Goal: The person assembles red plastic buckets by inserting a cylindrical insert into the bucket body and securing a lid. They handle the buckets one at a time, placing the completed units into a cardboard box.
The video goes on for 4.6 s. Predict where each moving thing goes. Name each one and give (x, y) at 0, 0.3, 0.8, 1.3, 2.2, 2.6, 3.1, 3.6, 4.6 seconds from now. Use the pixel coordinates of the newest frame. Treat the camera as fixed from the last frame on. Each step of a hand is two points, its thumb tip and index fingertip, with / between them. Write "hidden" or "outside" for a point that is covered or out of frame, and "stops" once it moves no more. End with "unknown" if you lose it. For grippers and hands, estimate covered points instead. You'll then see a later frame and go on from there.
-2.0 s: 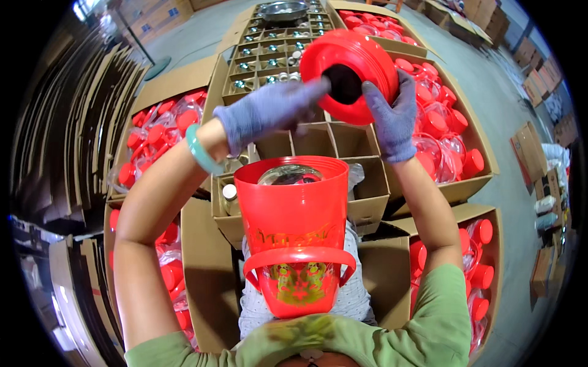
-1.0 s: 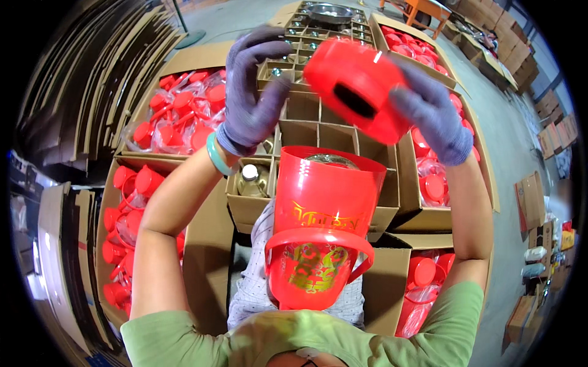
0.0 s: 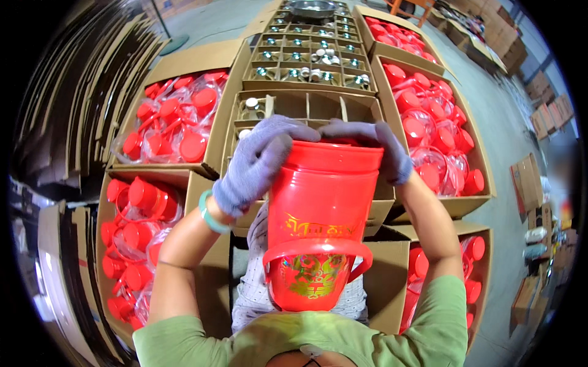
red bucket-shaped flask body with handle: (320, 225) (310, 225) (308, 221) (313, 218) (316, 224) (321, 243) (335, 244) (307, 225) (296, 218)
red screw lid with black center: (329, 147) (315, 140) (313, 142) (322, 140) (319, 147) (333, 182) (345, 175) (293, 153) (305, 140)
clear plastic bag: (387, 184) (387, 184) (387, 184) (387, 184) (387, 184) (370, 179) (360, 177) (354, 175) (331, 85)
left hand: (290, 136)/(306, 141) (278, 134)/(297, 129) (252, 102)/(296, 119) (250, 107)/(307, 107) (273, 116)/(290, 126) (263, 147)/(279, 165) (294, 140)/(299, 157) (231, 125)/(234, 145) (299, 62)/(297, 62)
right hand: (381, 122)/(327, 134) (398, 116)/(327, 101) (371, 123)/(330, 120) (359, 119)/(331, 120) (343, 152)/(322, 146) (341, 183)/(318, 171) (336, 160)/(347, 160) (355, 144)/(356, 149) (369, 27)/(367, 37)

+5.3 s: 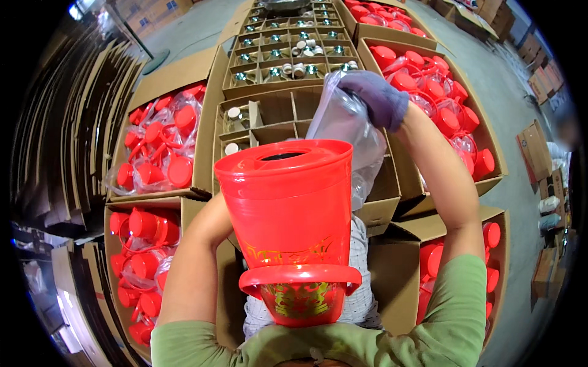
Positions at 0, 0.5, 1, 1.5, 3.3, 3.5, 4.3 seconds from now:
red bucket-shaped flask body with handle: (292, 234) (292, 234) (292, 234) (307, 236) (198, 141) (165, 165) (107, 219)
clear plastic bag: (347, 128) (289, 128) (284, 192) (263, 211) (204, 144) (169, 169) (104, 229)
left hand: (317, 152)/(315, 155) (262, 120)/(276, 116) (218, 230)/(211, 222) (252, 309)/(262, 291) (174, 258)/(163, 241) (188, 277)/(177, 261) (189, 278)/(176, 263)
right hand: (340, 97)/(333, 100) (338, 163)/(328, 164) (384, 250)/(375, 234) (360, 298)/(357, 291) outside unknown

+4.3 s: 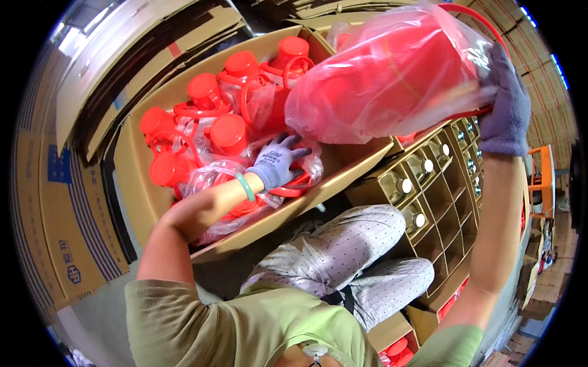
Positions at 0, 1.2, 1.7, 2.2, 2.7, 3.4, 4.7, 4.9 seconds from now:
red bucket-shaped flask body with handle: (390, 81) (337, 137) (332, 135) (341, 138) (346, 129) stops
clear plastic bag: (386, 81) (323, 133) (318, 126) (322, 127) hidden hidden hidden hidden
red bucket-shaped flask body with handle: (274, 106) (274, 106) (274, 106) (321, 87) (480, 78) (488, 285) (438, 282) (448, 280)
left hand: (299, 173)/(308, 151) (315, 72)/(303, 73) (307, 36)/(301, 28) (312, 74)/(317, 70) (519, 32)/(503, 2) (492, 253)/(477, 246) (484, 238)/(484, 240) (479, 232)/(480, 238)
right hand: (500, 50)/(491, 42) (359, 146)/(373, 135) (358, 149)/(368, 137) (363, 152)/(371, 138) (381, 157)/(447, 134) (452, 323)/(472, 322) (492, 278)/(479, 262) (504, 272)/(492, 251)

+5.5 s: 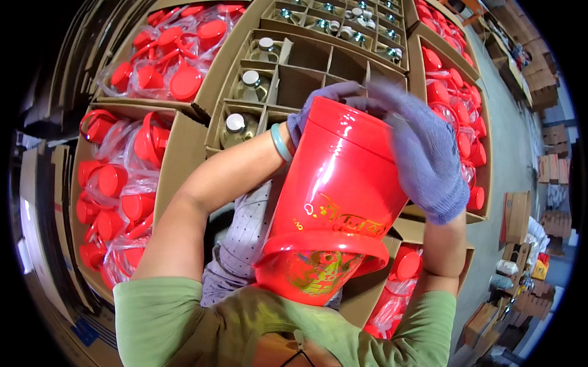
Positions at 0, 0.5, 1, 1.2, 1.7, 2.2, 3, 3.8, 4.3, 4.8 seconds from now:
red bucket-shaped flask body with handle: (338, 202) (332, 194) (328, 213) (328, 213) (328, 213) (328, 213) (320, 220) (317, 219) (322, 225) (322, 225)
red screw lid with black center: (356, 121) (361, 105) (524, 114) (399, 97) (385, 134) (393, 147) (393, 147) (429, 103) (549, 136) hidden
silver glass insert: hidden hidden hidden (279, 140) (311, 122) (523, 43) (370, 120) hidden hidden hidden
left hand: (347, 83)/(379, 102) (315, 48)/(344, 73) (359, 32)/(390, 16) (321, 63)/(335, 51) (299, 125)/(293, 108) (409, 20)/outside (300, 77)/(305, 75) (373, 151)/(336, 117) (450, 55)/(421, 67) (433, 69)/outside
right hand: (417, 116)/(381, 89) (448, 132)/(417, 94) (445, 120)/(416, 88) (431, 105)/(409, 88) (405, 149)/(419, 148) (423, 68)/(372, 60) (406, 133)/(357, 120) (423, 117)/(431, 106) (409, 128)/(485, 102) (534, 98)/(466, 62)

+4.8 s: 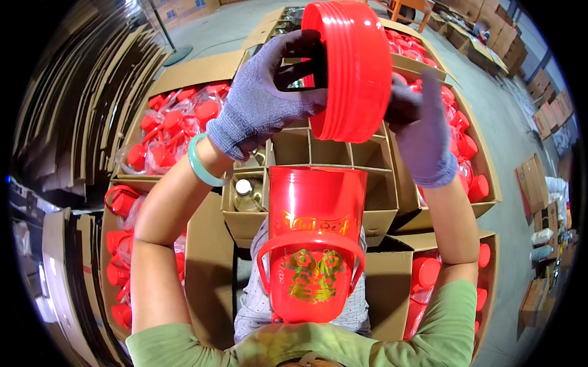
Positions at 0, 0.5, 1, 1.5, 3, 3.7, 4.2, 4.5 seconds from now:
red bucket-shaped flask body with handle: (314, 243) (314, 243) (315, 230) (318, 234) (309, 234) (332, 289) (322, 300) (294, 320)
red screw lid with black center: (347, 72) (333, 86) (311, 143) (324, 156) (319, 156) (368, 256) (361, 275) (278, 325)
left hand: (337, 102)/(314, 37) (281, 86)/(261, 46) (268, 131)/(294, 136) (279, 145)/(297, 154) (276, 126)/(309, 125) (379, 174)/(365, 184) (374, 208)/(357, 211) (310, 224)/(299, 233)
right hand: (426, 67)/(368, 80) (375, 81)/(360, 62) (347, 157)/(323, 137) (354, 158)/(328, 150) (352, 139)/(323, 153) (392, 190)/(376, 171) (405, 197)/(387, 172) (390, 239)/(373, 209)

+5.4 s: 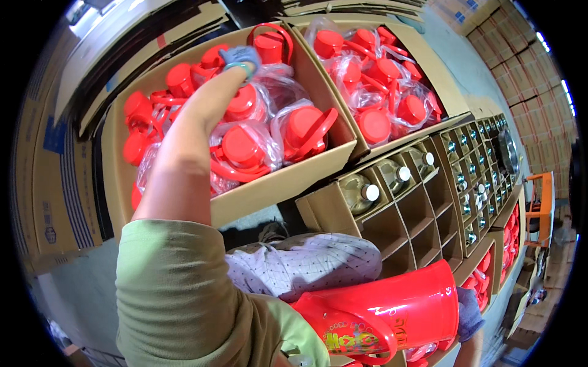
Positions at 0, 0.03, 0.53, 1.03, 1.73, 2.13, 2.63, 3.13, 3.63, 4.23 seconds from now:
red bucket-shaped flask body with handle: (377, 314) (377, 312) (383, 306) (383, 302) (383, 302) (385, 300) (367, 326) (402, 317) (430, 249) (427, 277)
clear plastic bag: (280, 90) (280, 90) (281, 85) (359, 105) (369, 208) (405, 249) (399, 303) (404, 332) (413, 252) (390, 285)
left hand: (251, 54)/(243, 52) (252, 60)/(246, 53) (269, 65)/(262, 56) (401, 89)/(411, 91) (428, 217)/(428, 217) (363, 280)/(370, 276) (255, 354)/(275, 357) (447, 325)/(474, 310) (528, 205)/(511, 213) (521, 274)/(509, 268)
right hand: (445, 293)/(443, 295) (444, 294)/(442, 296) (440, 290)/(442, 296) (464, 246)/(469, 230) (433, 287)/(433, 282) (372, 338)/(382, 331) (321, 339)/(338, 330) (370, 309)/(373, 303) (421, 258)/(425, 256) (481, 341)/(491, 324)

